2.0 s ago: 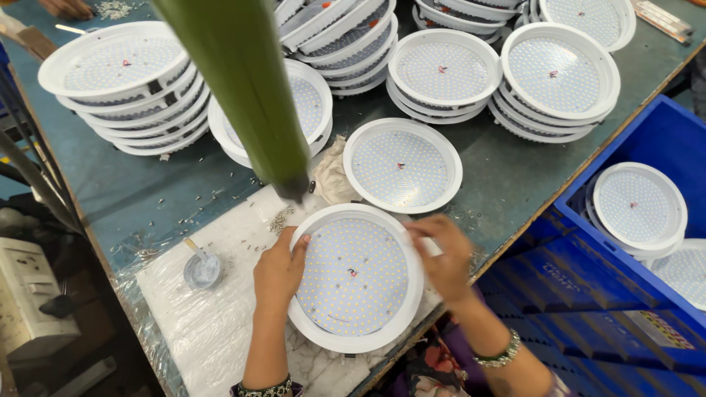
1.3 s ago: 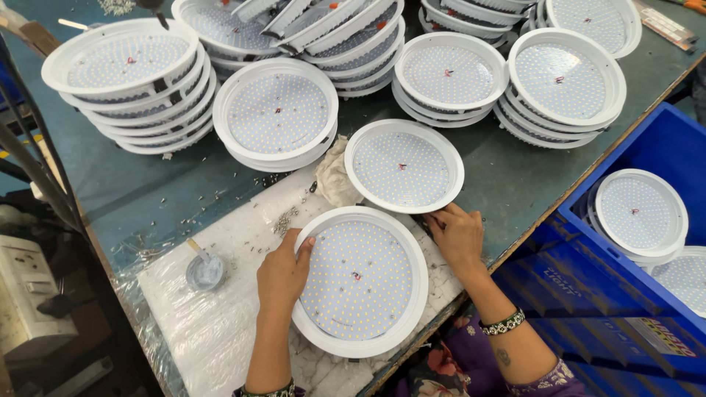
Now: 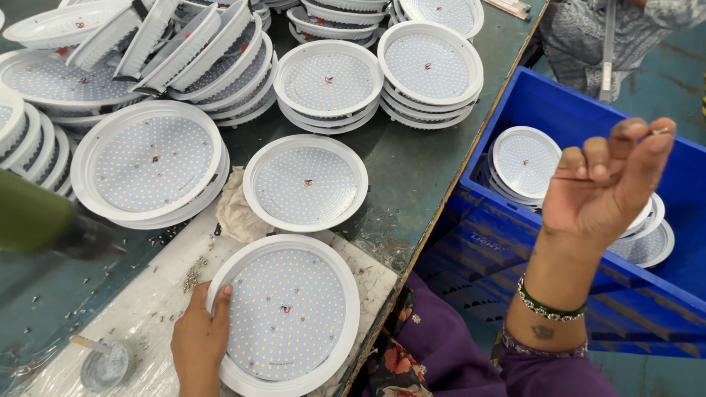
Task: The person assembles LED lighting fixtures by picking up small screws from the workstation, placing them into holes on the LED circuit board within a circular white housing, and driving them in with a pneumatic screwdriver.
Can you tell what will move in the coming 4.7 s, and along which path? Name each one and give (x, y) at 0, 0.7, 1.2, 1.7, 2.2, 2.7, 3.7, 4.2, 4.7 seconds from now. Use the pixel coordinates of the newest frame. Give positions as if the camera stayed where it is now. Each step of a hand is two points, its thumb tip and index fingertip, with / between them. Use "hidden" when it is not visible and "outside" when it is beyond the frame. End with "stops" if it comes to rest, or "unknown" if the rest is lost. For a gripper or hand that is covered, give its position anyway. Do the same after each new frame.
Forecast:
green pneumatic screwdriver: (39, 221) (39, 221) (39, 221) (39, 221) (203, 156) (377, 211) (384, 228) (358, 263) (374, 258)
round white LED fixture: (284, 314) (287, 312) (285, 314) (289, 319) (291, 316) (289, 322) (289, 323) (269, 328) (282, 324)
left hand: (227, 287)/(216, 287) (227, 286)/(221, 287) (227, 290)/(220, 291) (228, 296)/(221, 295) (228, 296)/(223, 297) (224, 297)/(221, 300) stops
right hand: (651, 151)/(640, 146) (369, 227)/(367, 219) (364, 233)/(359, 224) (278, 158)/(254, 135) (88, 255)/(59, 216) (291, 294)/(290, 270) (308, 286)/(304, 265) (304, 305)/(289, 280) (339, 293)/(322, 266)

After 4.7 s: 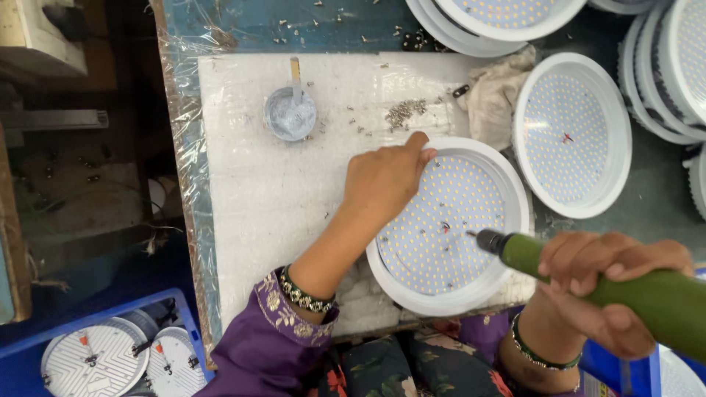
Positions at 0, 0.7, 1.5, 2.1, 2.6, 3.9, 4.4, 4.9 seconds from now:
green pneumatic screwdriver: (618, 292) (562, 289) (540, 265) (526, 259) (606, 287) (568, 280) (563, 279) (578, 283)
left hand: (431, 153)/(417, 150) (432, 147)/(416, 144) (433, 142)/(420, 138) (433, 137)/(420, 139) (435, 147)/(420, 142) (431, 147)/(415, 146) stops
right hand: (616, 315)/(625, 271) (539, 329)/(540, 274) (523, 301)/(519, 253) (448, 300)/(447, 254) (565, 326)/(562, 282) (544, 311)/(532, 263) (606, 331)/(580, 268) (583, 321)/(581, 266)

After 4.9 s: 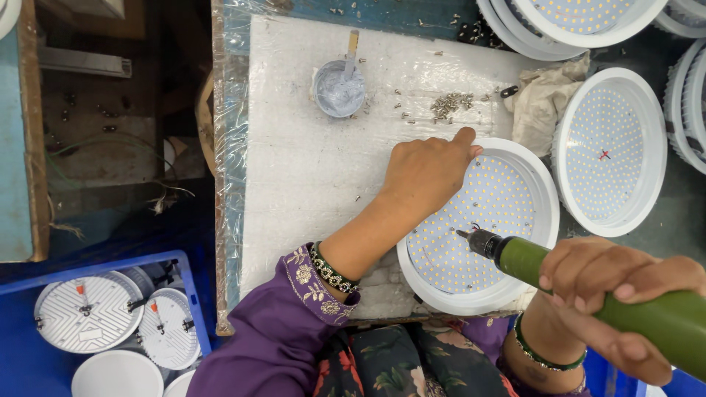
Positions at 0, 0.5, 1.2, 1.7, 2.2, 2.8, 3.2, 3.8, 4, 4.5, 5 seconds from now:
green pneumatic screwdriver: (618, 303) (603, 289) (622, 295) outside (635, 396) (537, 316) (488, 281) (620, 366) (684, 320) outside outside
round white LED fixture: (477, 227) (476, 217) (478, 225) (493, 239) (487, 232) (481, 217) (470, 209) (482, 234) (497, 236) (511, 238) (524, 242)
left hand: (478, 150)/(460, 146) (477, 143)/(461, 140) (479, 152)/(464, 145) (486, 155)/(468, 149) (484, 157)/(466, 151) (482, 157)/(465, 151) (488, 162)/(471, 153) (483, 160)/(464, 152) (487, 154)/(467, 148) (487, 143)/(470, 132) (489, 142)/(476, 130)
right hand: (626, 342)/(633, 287) (606, 322)/(613, 274) (656, 344)/(650, 283) outside outside/(641, 391) (591, 385)/(579, 376) (579, 381)/(571, 358) outside/(665, 380) outside outside unknown

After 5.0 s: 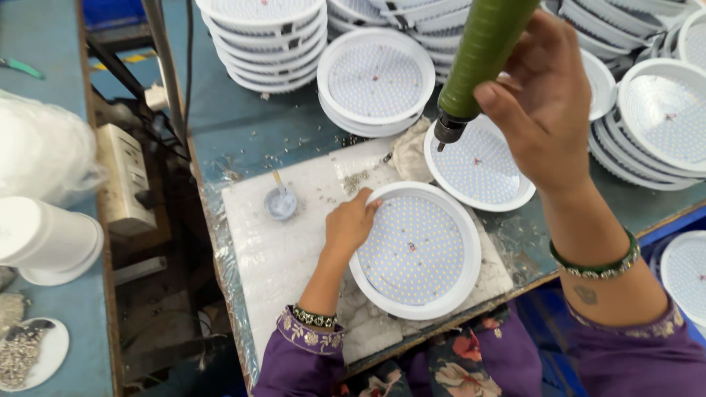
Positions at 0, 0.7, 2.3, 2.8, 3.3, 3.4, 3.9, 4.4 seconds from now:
green pneumatic screwdriver: (485, 50) outside stops
round white LED fixture: (414, 250) (382, 92) (383, 61) stops
left hand: (378, 200)/(370, 197) (340, 120)/(328, 123) (385, 263)/(380, 238) unknown
right hand: (484, 90)/(516, 27) (592, 251)/(566, 235) (531, 226)/(558, 182) (515, 220)/(541, 186) (543, 232)/(569, 200) (542, 232)/(567, 202) (507, 251)/(527, 211) (444, 310)/(428, 279)

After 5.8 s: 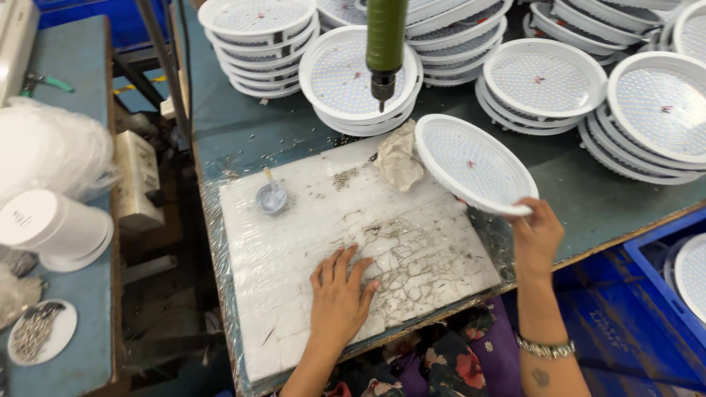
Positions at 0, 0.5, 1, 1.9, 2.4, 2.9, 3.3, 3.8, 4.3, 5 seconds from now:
round white LED fixture: (474, 165) (454, 243) (460, 263) (425, 271) (423, 270) (421, 273) (420, 273) (423, 267) (418, 269) (409, 257)
left hand: (377, 281)/(365, 257) (349, 259)/(356, 241) (343, 197)/(357, 191) (334, 222)/(337, 209) (337, 216)/(335, 212) (344, 210)/(345, 205) (337, 176)/(335, 172) (264, 262)/(262, 251) (307, 235)/(304, 233) (316, 242)/(313, 238)
right hand: (505, 208)/(516, 204) (509, 281)/(515, 273) (513, 299)/(519, 294) (471, 319)/(478, 300) (466, 321)/(475, 299) (464, 325)/(474, 304) (464, 325)/(472, 303) (466, 322)/(474, 299) (466, 311)/(476, 293) (449, 309)/(460, 288)

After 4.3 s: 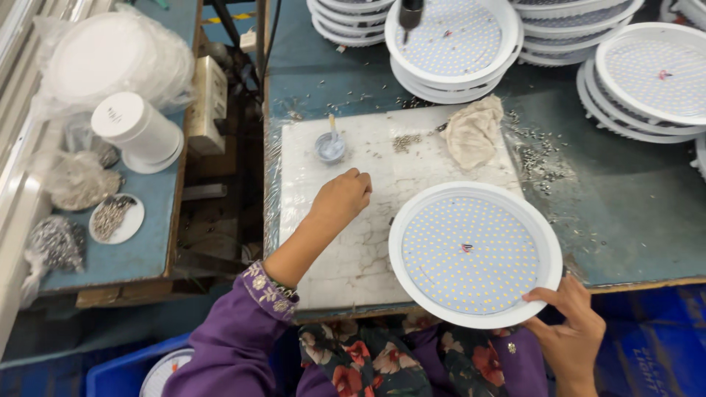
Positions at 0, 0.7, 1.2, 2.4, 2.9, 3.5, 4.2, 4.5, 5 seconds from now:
round white LED fixture: (473, 254) (464, 241) (462, 243) (461, 245) (458, 245) (455, 247) (458, 249) (457, 250) (463, 249)
left hand: (365, 193)/(363, 191) (374, 201)/(371, 197) (431, 191)/(424, 169) (424, 225)/(412, 203) (422, 225)/(410, 204) (415, 228)/(408, 204) (413, 238)/(403, 203) (413, 242)/(402, 207) (425, 214)/(410, 211)
right hand: (512, 310)/(531, 294) (492, 304)/(511, 285) (491, 308)/(507, 290) (503, 284)/(486, 258) (496, 283)/(483, 258) (481, 285)/(477, 261) (474, 318)/(482, 274) (474, 319)/(484, 274) (496, 325)/(494, 267)

